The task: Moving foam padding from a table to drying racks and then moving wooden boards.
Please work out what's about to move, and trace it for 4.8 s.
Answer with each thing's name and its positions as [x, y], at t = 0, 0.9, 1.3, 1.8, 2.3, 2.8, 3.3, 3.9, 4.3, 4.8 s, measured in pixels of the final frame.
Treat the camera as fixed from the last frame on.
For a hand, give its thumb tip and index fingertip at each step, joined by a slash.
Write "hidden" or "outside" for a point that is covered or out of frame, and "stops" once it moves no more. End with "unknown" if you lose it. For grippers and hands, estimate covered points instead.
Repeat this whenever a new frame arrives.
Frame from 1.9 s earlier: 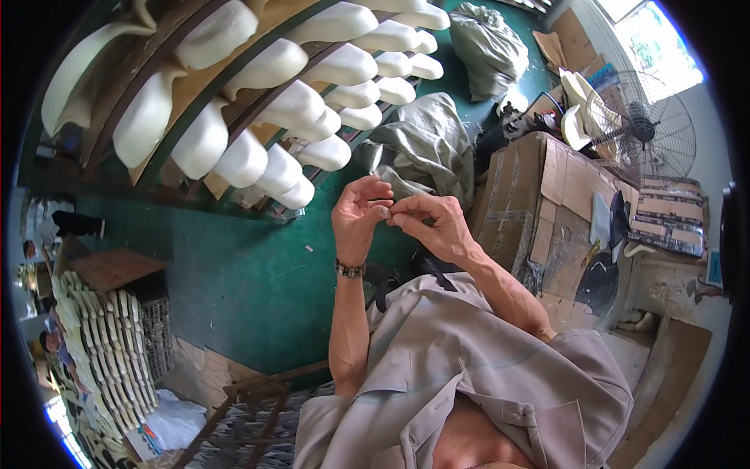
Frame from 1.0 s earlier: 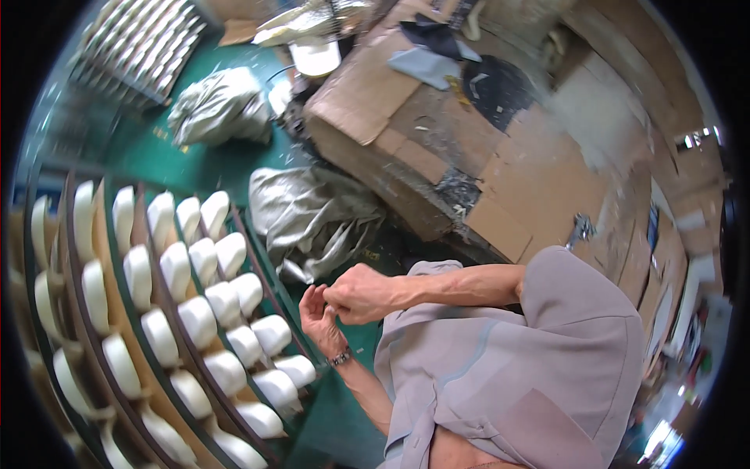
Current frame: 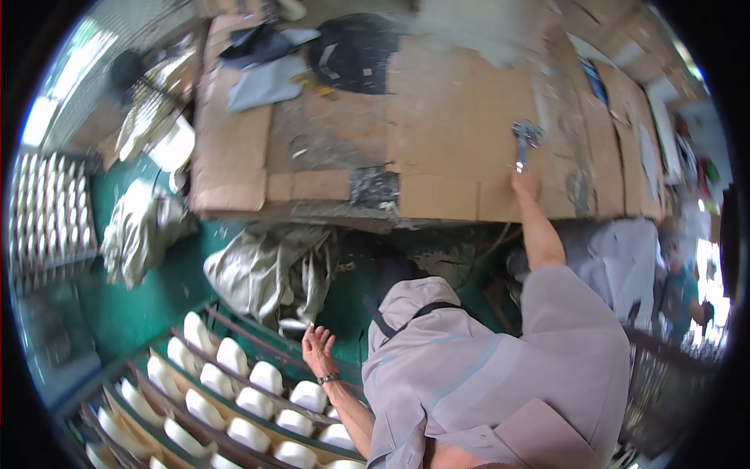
metal spray gun: [524, 138] [360, 55] [351, 62] [351, 62] [351, 62] hidden hidden hidden hidden hidden
left hand: [309, 333]/[312, 327] [358, 363]/[360, 360] [370, 347]/[371, 346] [303, 335]/[306, 334] [207, 328]/[209, 325] [136, 312]/[136, 312] [118, 330]/[119, 332] [110, 324]/[110, 324] [106, 344]/[105, 342] [139, 352]/[141, 349]
right hand: [513, 170]/[522, 172] [361, 90]/[368, 84] [345, 136]/[349, 112] [283, 237]/[284, 222] [209, 259]/[216, 253] [160, 246]/[166, 240] [127, 232]/[132, 228] [135, 256]/[137, 252] [112, 285]/[114, 282] [98, 310]/[98, 310]

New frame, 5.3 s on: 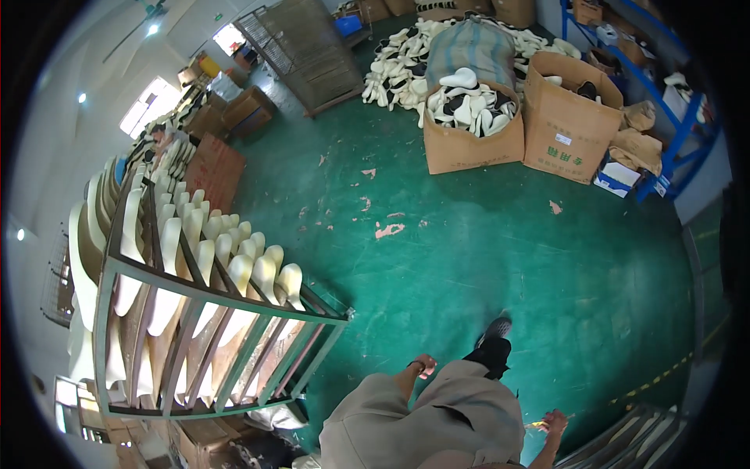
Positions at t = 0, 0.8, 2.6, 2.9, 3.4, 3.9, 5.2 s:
left hand: [431, 368]/[438, 364] [557, 301]/[553, 306] unknown
right hand: [555, 410]/[552, 411] [619, 362]/[617, 363] unknown

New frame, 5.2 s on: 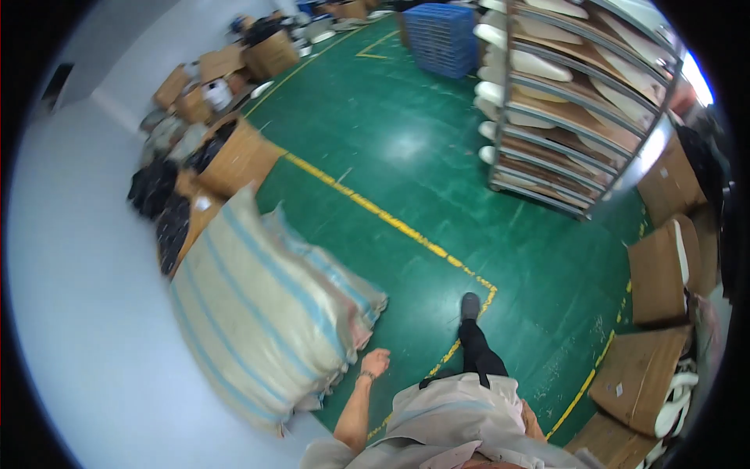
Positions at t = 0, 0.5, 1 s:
left hand: [383, 361]/[383, 359] [378, 355]/[383, 355] [339, 229]/[346, 227]
right hand: [517, 400]/[518, 402] [505, 242]/[505, 245] [452, 206]/[453, 208]

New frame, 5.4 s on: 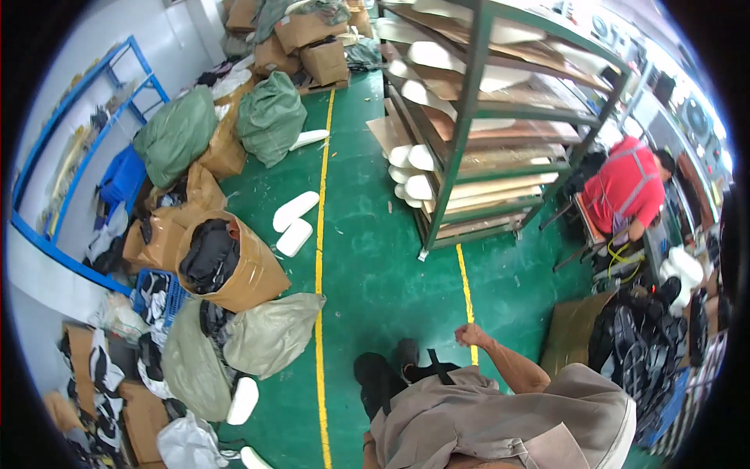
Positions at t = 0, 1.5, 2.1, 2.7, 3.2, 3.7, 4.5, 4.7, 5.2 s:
worn brown wooden board: [498, 127] [498, 127] [498, 127] [474, 141] [475, 148] [478, 143] [442, 141] [438, 148] [438, 139]
left hand: [384, 416]/[382, 414] [326, 315]/[328, 316] [303, 290]/[307, 293] [371, 165]/[375, 166] [405, 136]/[408, 136] [420, 97]/[417, 98] [416, 123]/[410, 123] [412, 132]/[406, 133] [382, 100]/[385, 105]
right hand: [466, 337]/[463, 337] [430, 121]/[430, 129] [436, 137]/[445, 125] [440, 161]/[451, 153] [447, 156]/[457, 147] [452, 158]/[464, 154] [472, 167]/[480, 164] [473, 167]/[481, 166] [445, 152]/[441, 162]

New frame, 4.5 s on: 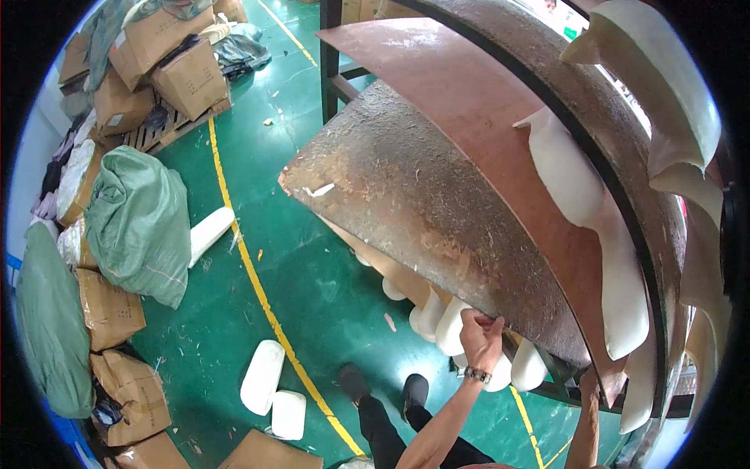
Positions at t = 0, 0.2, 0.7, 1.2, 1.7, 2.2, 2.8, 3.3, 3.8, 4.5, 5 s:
worn brown wooden board: [428, 211] [422, 227] [422, 218] [432, 263] [395, 376] [471, 465] outside hidden outside hidden hidden
left hand: [500, 317]/[482, 316] [498, 343]/[480, 340] [396, 265]/[388, 256] [417, 364]/[400, 347] [414, 461]/[388, 446] outside unknown
right hand: [579, 361]/[585, 349] [581, 362]/[586, 351] [555, 364]/[542, 370] [563, 376]/[557, 380] [581, 364]/[571, 359] [584, 350]/[573, 340] [573, 413]/[560, 407] [601, 443]/[588, 443] [573, 456]/[559, 454] outside outside

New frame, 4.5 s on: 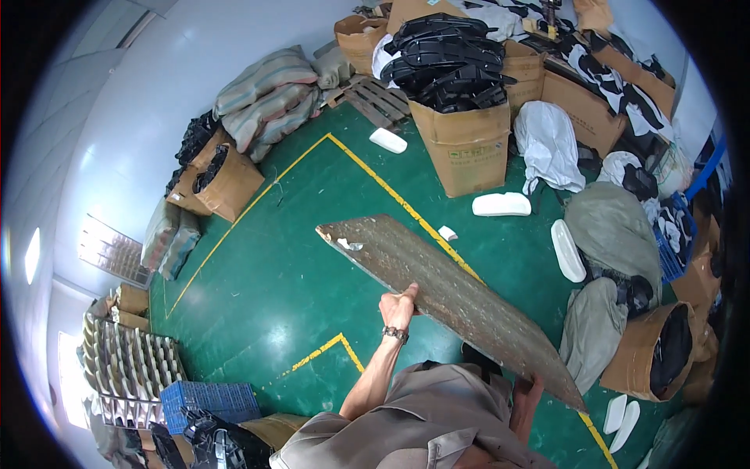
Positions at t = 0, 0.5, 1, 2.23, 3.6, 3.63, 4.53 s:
worn brown wooden board: [451, 293] [428, 209] [417, 162] [396, 141] hidden hidden hidden
left hand: [413, 286]/[412, 304] [390, 173]/[391, 190] [387, 182]/[386, 186] [431, 282]/[432, 287] [468, 367]/[472, 368] [468, 375]/[472, 377] [538, 377]/[537, 374]
right hand: [535, 372]/[535, 363] [502, 267]/[497, 265] [456, 158]/[452, 158] [405, 174]/[410, 179] [355, 375]/[360, 373] [354, 382]/[359, 380] outside

